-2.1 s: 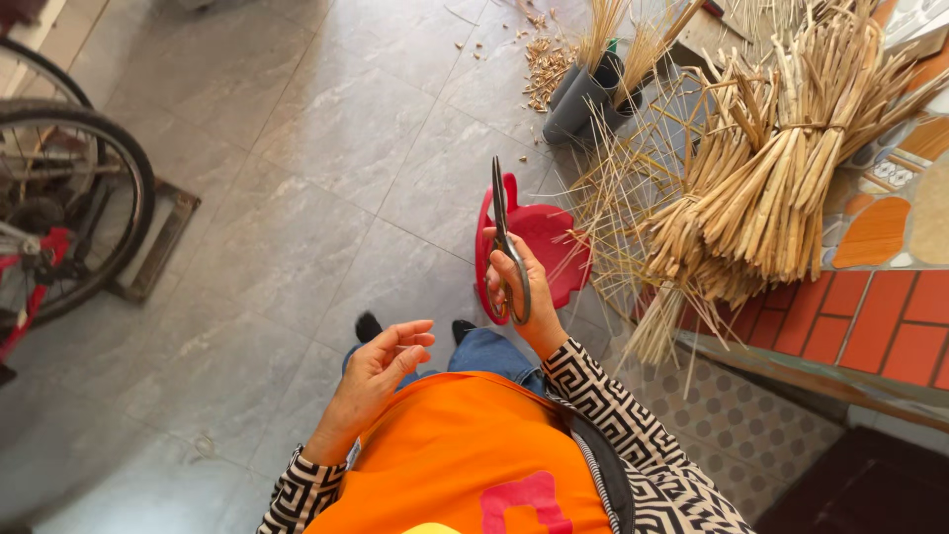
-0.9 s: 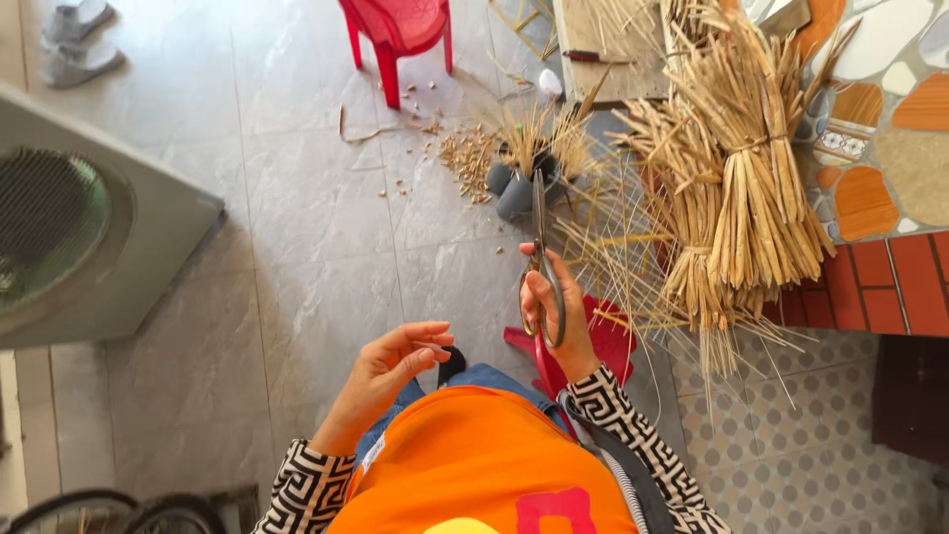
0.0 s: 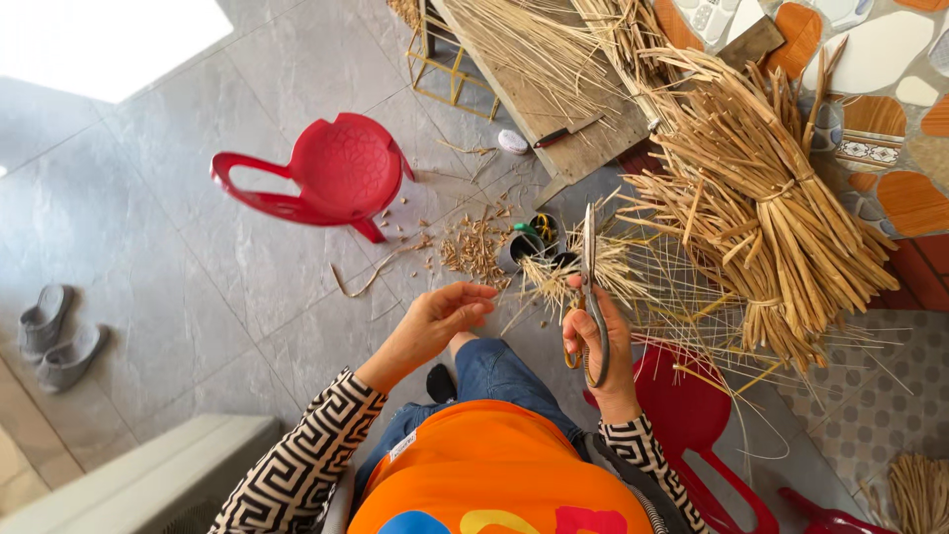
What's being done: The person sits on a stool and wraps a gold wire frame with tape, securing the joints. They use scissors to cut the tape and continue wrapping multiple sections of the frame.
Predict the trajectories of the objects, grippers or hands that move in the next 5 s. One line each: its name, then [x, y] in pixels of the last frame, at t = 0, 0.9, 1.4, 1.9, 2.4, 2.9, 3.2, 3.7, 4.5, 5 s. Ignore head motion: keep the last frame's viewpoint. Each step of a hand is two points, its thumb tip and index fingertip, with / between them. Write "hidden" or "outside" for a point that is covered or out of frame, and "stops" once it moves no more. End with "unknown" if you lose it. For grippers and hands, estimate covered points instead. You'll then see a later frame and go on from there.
metal scissors: [587, 289] [591, 118] [576, 97] [575, 88] [580, 74] [594, 74] [644, 146] [642, 505] outside outside
thin roll of yellowish tape: hidden outside outside outside outside outside [653, 4] [623, 414] outside outside
left hand: [479, 308]/[493, 294] [525, 11]/[527, 15] outside outside outside outside outside/[624, 5] [638, 367]/[601, 381] outside outside
right hand: [578, 312]/[572, 283] [577, 113]/[584, 111] [565, 84]/[570, 98] [565, 72]/[567, 93] [571, 59]/[576, 77] [579, 63]/[592, 72] [616, 132]/[638, 134] [614, 466]/[638, 470] outside outside

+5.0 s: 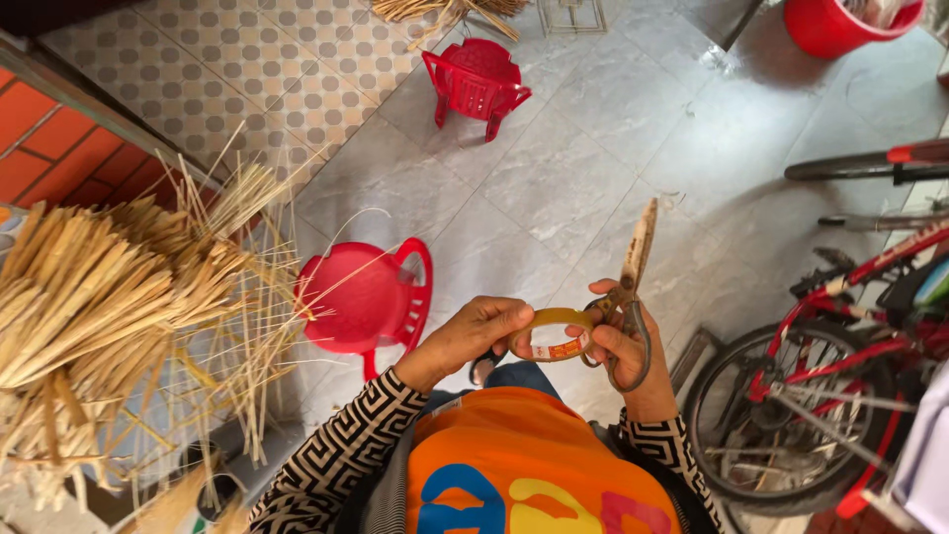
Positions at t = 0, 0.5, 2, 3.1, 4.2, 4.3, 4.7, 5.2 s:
metal scissors: [626, 294] [600, 196] outside outside outside stops
thin roll of yellowish tape: [552, 335] [574, 195] outside outside outside outside outside outside
left hand: [527, 309]/[527, 341] [561, 170]/[559, 195] outside outside outside outside outside outside
right hand: [602, 328]/[596, 288] [603, 183]/[590, 154] outside outside outside outside outside outside

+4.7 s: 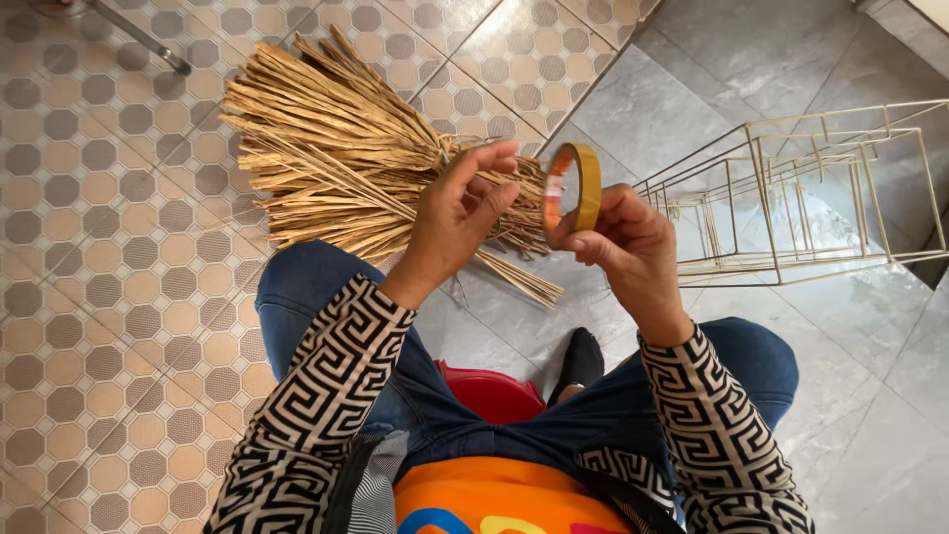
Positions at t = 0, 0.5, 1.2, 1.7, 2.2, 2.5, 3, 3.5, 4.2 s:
thin roll of yellowish tape: [572, 193] [586, 216] [594, 233] [567, 273] [541, 283] [535, 291] [532, 300] [549, 298] [558, 293]
left hand: [516, 190]/[515, 152] [559, 263]/[553, 229] [567, 269]/[558, 264] [562, 284]/[571, 225] [561, 288]/[568, 249] [561, 283]/[566, 250] [547, 270]/[557, 245] [555, 279]/[569, 254] [564, 315]/[591, 263]
right hand: [573, 238]/[579, 218] [555, 267]/[577, 239] [563, 282]/[585, 261] [593, 310]/[576, 282] [594, 291]/[601, 261] [589, 287]/[595, 271] [596, 295]/[591, 274] [598, 308]/[581, 320] [587, 302]/[571, 303]

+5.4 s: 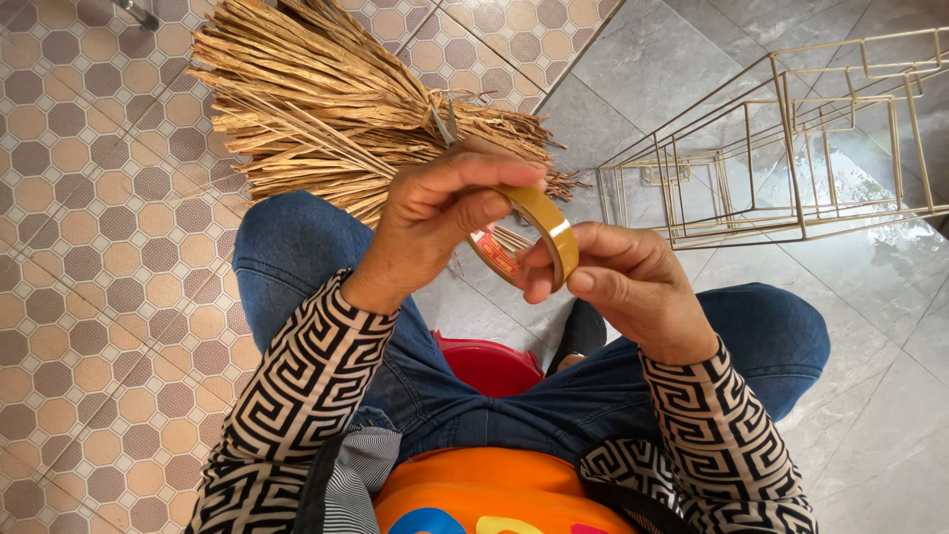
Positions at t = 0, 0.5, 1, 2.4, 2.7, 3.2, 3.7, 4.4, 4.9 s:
thin roll of yellowish tape: [522, 237] [524, 244] [531, 223] [572, 226] [581, 240] [575, 243] stops
left hand: [509, 208]/[532, 179] [508, 203]/[531, 177] [505, 169]/[536, 142] [550, 268]/[553, 251] [534, 270]/[562, 259] [542, 272]/[556, 265] [545, 271]/[559, 265] [545, 275]/[557, 268] [536, 262]/[561, 261]
right hand: [580, 269]/[544, 269] [574, 266]/[539, 276] [575, 251]/[535, 249] [589, 287]/[586, 259] [604, 295]/[595, 268] [600, 298]/[592, 272] [601, 297]/[593, 274] [597, 304]/[592, 279] [586, 302]/[586, 276]

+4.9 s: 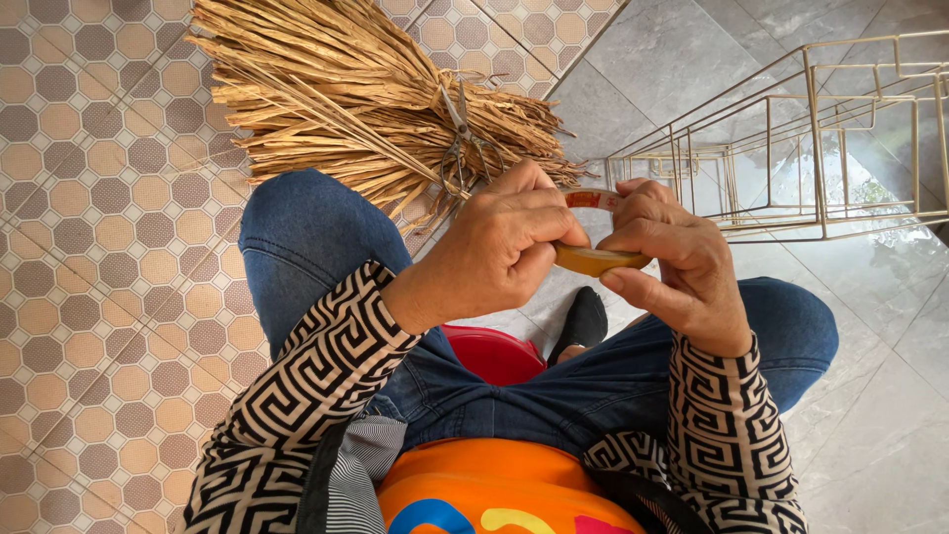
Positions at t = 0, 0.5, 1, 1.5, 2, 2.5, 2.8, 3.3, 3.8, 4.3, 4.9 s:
thin roll of yellowish tape: [592, 233] [594, 233] [594, 237] [633, 209] [639, 210] [639, 205] [644, 206] [584, 237] [545, 247] [673, 189] [762, 270]
large gold wire frame: [810, 144] [810, 144] [810, 144] [810, 144] [810, 144] [810, 144] [810, 144] [810, 144] [810, 144] [810, 144] [785, 166]
left hand: [552, 244]/[578, 243] [550, 247]/[581, 243] [552, 248]/[583, 245] [588, 258]/[574, 230] [580, 244]/[566, 229] [581, 250]/[565, 221] [583, 238]/[570, 221] [541, 237]/[532, 242] [538, 228]/[534, 240] [548, 215]/[554, 227] [630, 116]/[628, 119]
right hand: [602, 287]/[602, 261] [606, 288]/[606, 265] [608, 289]/[606, 265] [623, 272]/[637, 248] [601, 272]/[619, 251] [615, 270]/[634, 246] [603, 269]/[623, 247] [619, 232]/[610, 212] [548, 249]/[565, 228] [667, 187]/[661, 184] [758, 216]/[755, 215]

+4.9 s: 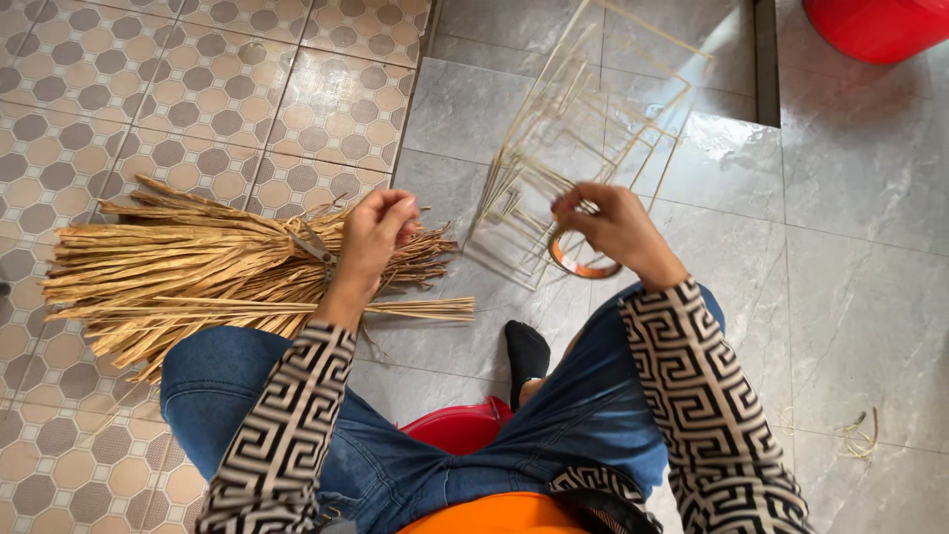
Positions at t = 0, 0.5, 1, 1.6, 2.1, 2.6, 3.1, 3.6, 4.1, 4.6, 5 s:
thin roll of yellowish tape: [587, 246] [661, 266] [684, 261] [711, 227] [663, 236] [661, 251] [532, 371] [448, 524] [539, 428] [545, 412] [542, 463]
small gold wire frame: [549, 185] [548, 179] [422, 208] [353, 275] [312, 362] [330, 384] [345, 369] [345, 369] [366, 349] [346, 363] [369, 352]
large gold wire frame: [586, 148] [606, 154] [605, 168] stops
left hand: [415, 191]/[418, 192] [530, 171]/[539, 178] [369, 221]/[389, 232] [200, 320]/[223, 313] [214, 414]/[209, 409] [289, 487]/[283, 471] [309, 435]/[268, 402] outside [278, 470]/[304, 430] [229, 470]/[255, 429] [254, 471]/[282, 432]
right hand: [555, 210]/[556, 208] [633, 227]/[630, 225] [690, 226]/[687, 222] [768, 178]/[751, 185] [694, 180]/[681, 179] [686, 204]/[685, 201] [569, 386]/[554, 380] [485, 505]/[472, 502] [547, 389]/[544, 389] [552, 356]/[551, 368] [549, 411]/[548, 412]

